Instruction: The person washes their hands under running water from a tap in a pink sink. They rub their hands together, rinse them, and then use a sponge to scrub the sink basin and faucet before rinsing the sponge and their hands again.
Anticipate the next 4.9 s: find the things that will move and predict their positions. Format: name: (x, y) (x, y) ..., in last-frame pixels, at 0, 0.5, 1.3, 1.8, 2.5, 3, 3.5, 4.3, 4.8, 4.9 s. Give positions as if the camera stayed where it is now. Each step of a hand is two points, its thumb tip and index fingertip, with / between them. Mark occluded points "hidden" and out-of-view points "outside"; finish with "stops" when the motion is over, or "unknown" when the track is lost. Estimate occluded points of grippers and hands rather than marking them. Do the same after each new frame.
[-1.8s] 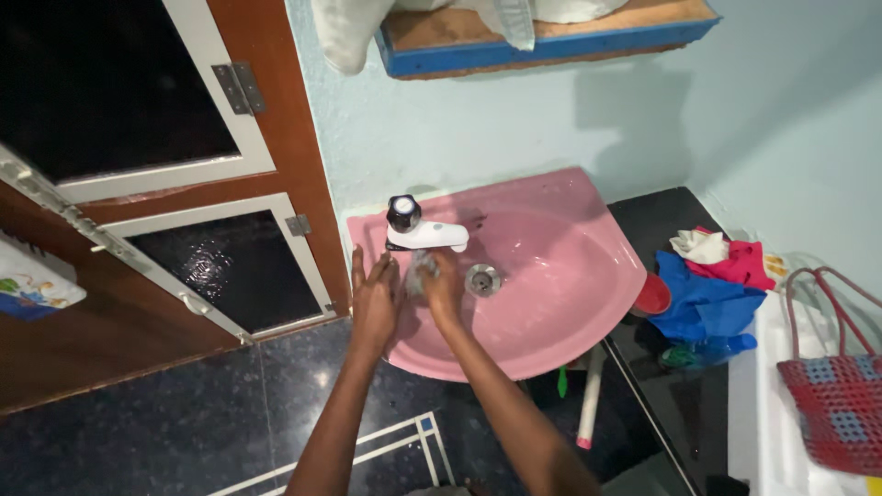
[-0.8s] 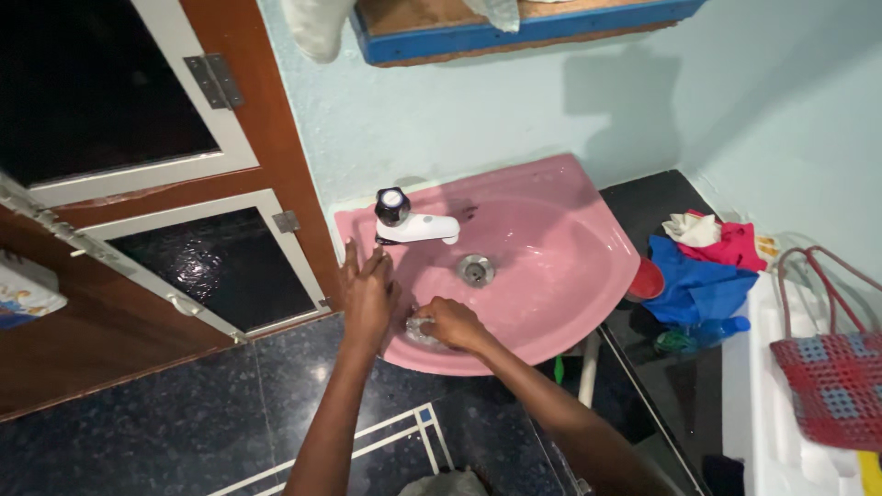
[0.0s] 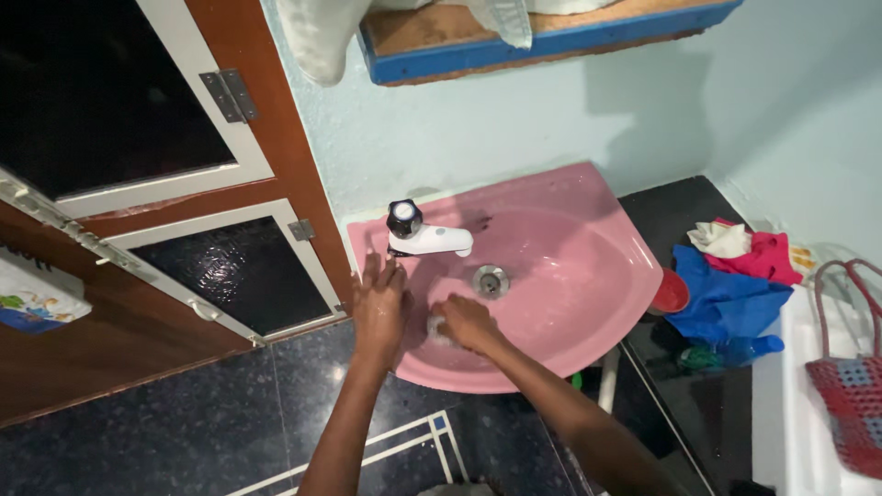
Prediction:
grey steel wool scrubber: (438, 329) (453, 283) (529, 300) (462, 356) (435, 365) (571, 351) (563, 352) (614, 294) (640, 267) (642, 261)
left hand: (405, 295)/(401, 268) (410, 297)/(407, 271) (404, 285)/(404, 262) (403, 281)/(405, 257) (408, 288)/(405, 262) (455, 332)/(441, 313) (546, 368)/(515, 365) (584, 374)/(562, 324) (609, 337)/(629, 292) (615, 327)/(635, 284)
right hand: (443, 327)/(436, 315) (457, 281)/(460, 268) (527, 314)/(523, 303) (464, 360)/(451, 346) (446, 381)/(432, 359) (581, 361)/(562, 346) (570, 359)/(558, 343) (624, 299)/(612, 289) (647, 275)/(636, 262) (647, 267)/(639, 255)

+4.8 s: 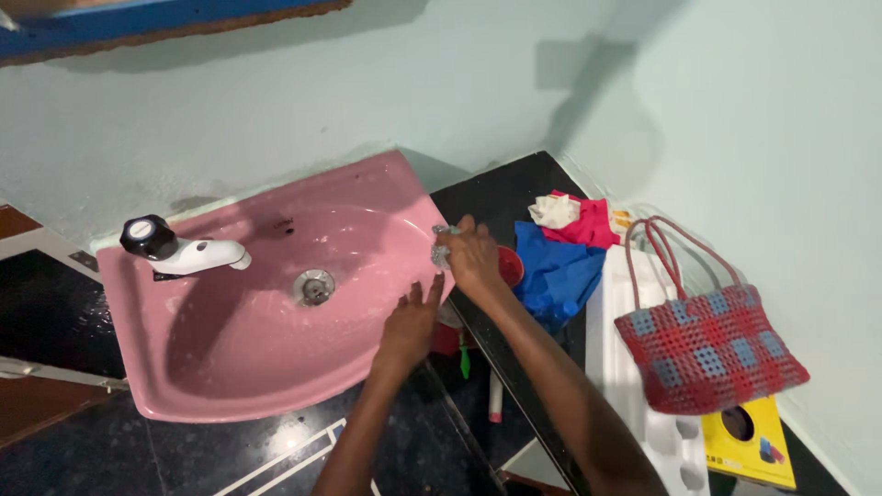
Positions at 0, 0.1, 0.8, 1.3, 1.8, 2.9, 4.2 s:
grey steel wool scrubber: (442, 247) (442, 240) (413, 187) (401, 156) (386, 157) (284, 189) (258, 221)
left hand: (426, 322)/(437, 273) (431, 311)/(442, 264) (480, 265)/(449, 226) (459, 214)/(419, 177) (428, 218)/(401, 179) (295, 270)/(280, 223) (211, 316)/(216, 279)
right hand: (450, 254)/(438, 243) (448, 245)/(439, 235) (420, 190)/(413, 187) (404, 170)/(410, 149) (392, 166)/(401, 144) (287, 202)/(294, 188) (274, 238)/(258, 227)

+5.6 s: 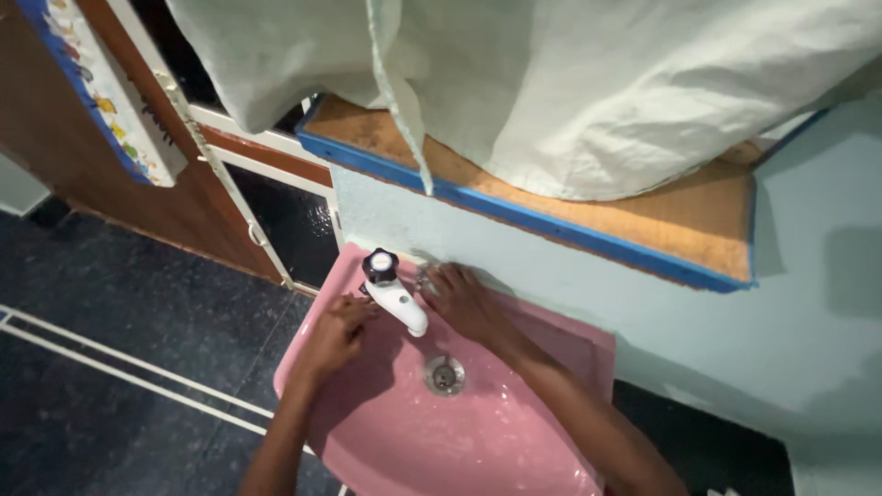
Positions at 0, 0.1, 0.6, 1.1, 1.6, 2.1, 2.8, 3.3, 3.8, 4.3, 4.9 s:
grey steel wool scrubber: (426, 280) (433, 282) (426, 277) (412, 267) (420, 266) (428, 266) (435, 272) (448, 280) (360, 361) (360, 311) (357, 295)
left hand: (354, 333)/(377, 310) (354, 331)/(375, 311) (388, 346)/(384, 314) (394, 352)/(386, 319) (392, 348)/(391, 313) (382, 344)/(394, 316) (361, 319)/(381, 306) (355, 309)/(367, 297) (357, 312)/(366, 296) (357, 296)/(364, 279) (343, 308)/(348, 278)
right hand: (434, 303)/(423, 285) (445, 305)/(433, 287) (436, 302)/(427, 286) (411, 286)/(403, 271) (416, 281)/(409, 271) (427, 283)/(419, 271) (429, 290)/(428, 278) (437, 290)/(455, 280) (355, 350)/(369, 340) (353, 328)/(355, 311) (345, 308)/(358, 296)

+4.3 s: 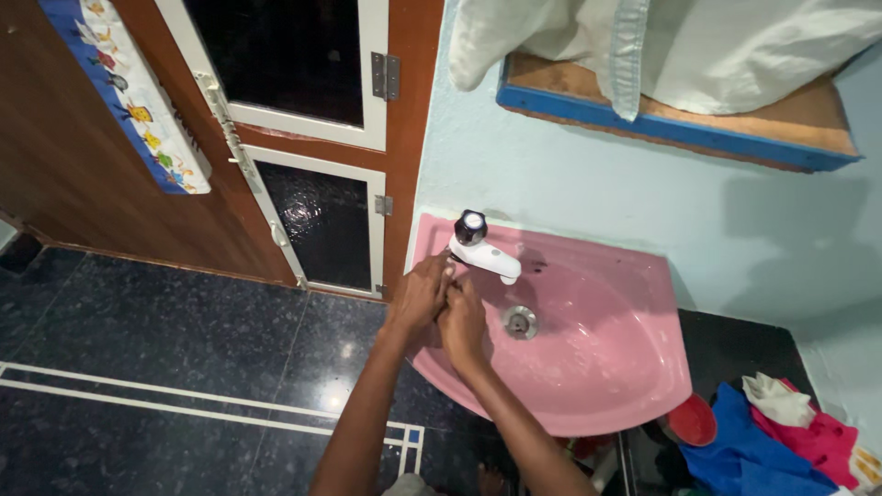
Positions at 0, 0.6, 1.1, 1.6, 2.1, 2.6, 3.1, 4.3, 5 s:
grey steel wool scrubber: (448, 282) (447, 267) (437, 265) (437, 319) (439, 323) (470, 383) (443, 367) (555, 409) (606, 402)
left hand: (447, 267)/(447, 252) (434, 282)/(434, 253) (418, 317)/(429, 269) (429, 329)/(429, 283) (422, 323)/(426, 295) (415, 322)/(427, 295) (415, 315)/(427, 296) (453, 361)/(455, 356) (502, 381)/(486, 369)
right hand: (446, 299)/(442, 283) (441, 280)/(444, 269) (439, 279)/(438, 271) (441, 306)/(434, 310) (429, 321)/(435, 306) (469, 394)/(456, 377) (438, 375)/(440, 357) (563, 423)/(549, 408) (618, 417)/(602, 400)

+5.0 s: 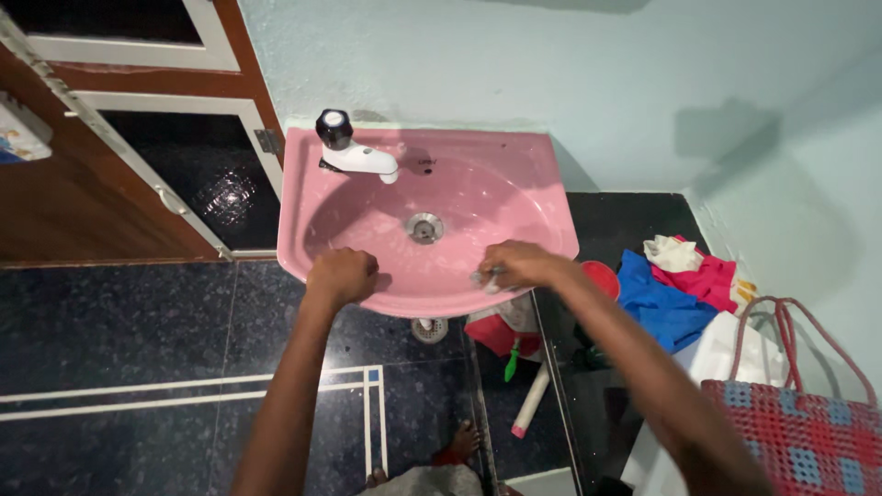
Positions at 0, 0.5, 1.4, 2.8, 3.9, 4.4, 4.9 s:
grey steel wool scrubber: (488, 278) (515, 261) (533, 221) (404, 292) (347, 221) (370, 229) (341, 274)
left hand: (384, 282)/(371, 278) (429, 306)/(423, 292) (437, 303)/(434, 273) (351, 240)/(351, 228) (306, 200)/(304, 183) (306, 211)/(310, 192) (313, 205)/(314, 192)
right hand: (499, 288)/(484, 278) (517, 266)/(515, 266) (538, 227)/(535, 225) (406, 300)/(392, 297) (351, 224)/(351, 209) (369, 221)/(368, 216) (345, 268)/(334, 256)

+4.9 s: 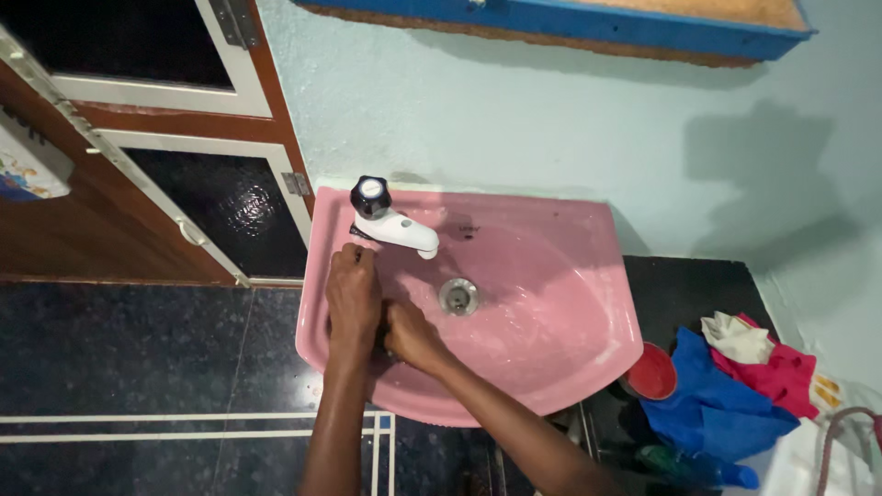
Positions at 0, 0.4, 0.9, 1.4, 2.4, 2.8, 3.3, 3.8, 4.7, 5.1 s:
grey steel wool scrubber: (386, 340) (403, 285) (412, 311) (418, 295) (458, 310) (531, 340) (492, 259) (545, 282) (483, 278) (521, 310)
left hand: (366, 270)/(368, 254) (390, 287)/(380, 277) (395, 304)/(392, 296) (386, 290)/(390, 293) (419, 356)/(424, 312) (424, 357)/(429, 303) (423, 353)/(426, 298) (418, 337)/(424, 296) (400, 294)/(399, 298) (416, 321)/(417, 301)
right hand: (390, 335)/(379, 318) (407, 283)/(410, 278) (417, 319)/(419, 315) (422, 301)/(418, 295) (458, 322)/(459, 315) (532, 351)/(526, 349) (462, 298)/(455, 277) (522, 310)/(515, 295) (489, 296)/(481, 286) (525, 329)/(519, 323)

